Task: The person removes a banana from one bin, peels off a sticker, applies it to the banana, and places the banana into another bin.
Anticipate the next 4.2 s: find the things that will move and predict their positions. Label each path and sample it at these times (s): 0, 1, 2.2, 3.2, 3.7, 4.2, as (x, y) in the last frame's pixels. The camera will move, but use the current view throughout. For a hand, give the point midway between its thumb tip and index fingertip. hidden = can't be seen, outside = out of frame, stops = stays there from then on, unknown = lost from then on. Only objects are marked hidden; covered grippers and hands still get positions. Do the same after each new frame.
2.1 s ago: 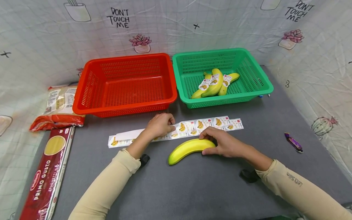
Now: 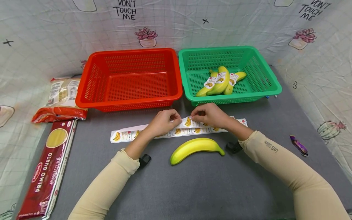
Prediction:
white banana label sticker: (191, 122) (192, 123) (193, 126) (195, 126) (199, 144) (198, 145)
left hand: (180, 121) (178, 124) (185, 123) (186, 125) (187, 144) (186, 146)
right hand: (191, 119) (192, 120) (193, 122) (202, 130) (206, 147) (206, 147)

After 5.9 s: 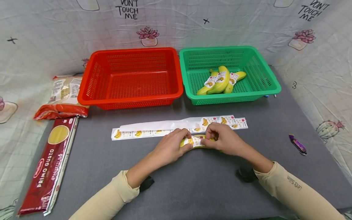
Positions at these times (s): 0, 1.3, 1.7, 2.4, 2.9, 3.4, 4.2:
yellow banana: (196, 142) (196, 141) (196, 141) (197, 141) (202, 132) (222, 79) hidden
white banana label sticker: (196, 141) (196, 140) (196, 140) (196, 140) (201, 131) (221, 76) hidden
left hand: (191, 143) (190, 143) (190, 143) (190, 143) (194, 134) (212, 80) unknown
right hand: (203, 143) (230, 100) (286, 73) (277, 84) stops

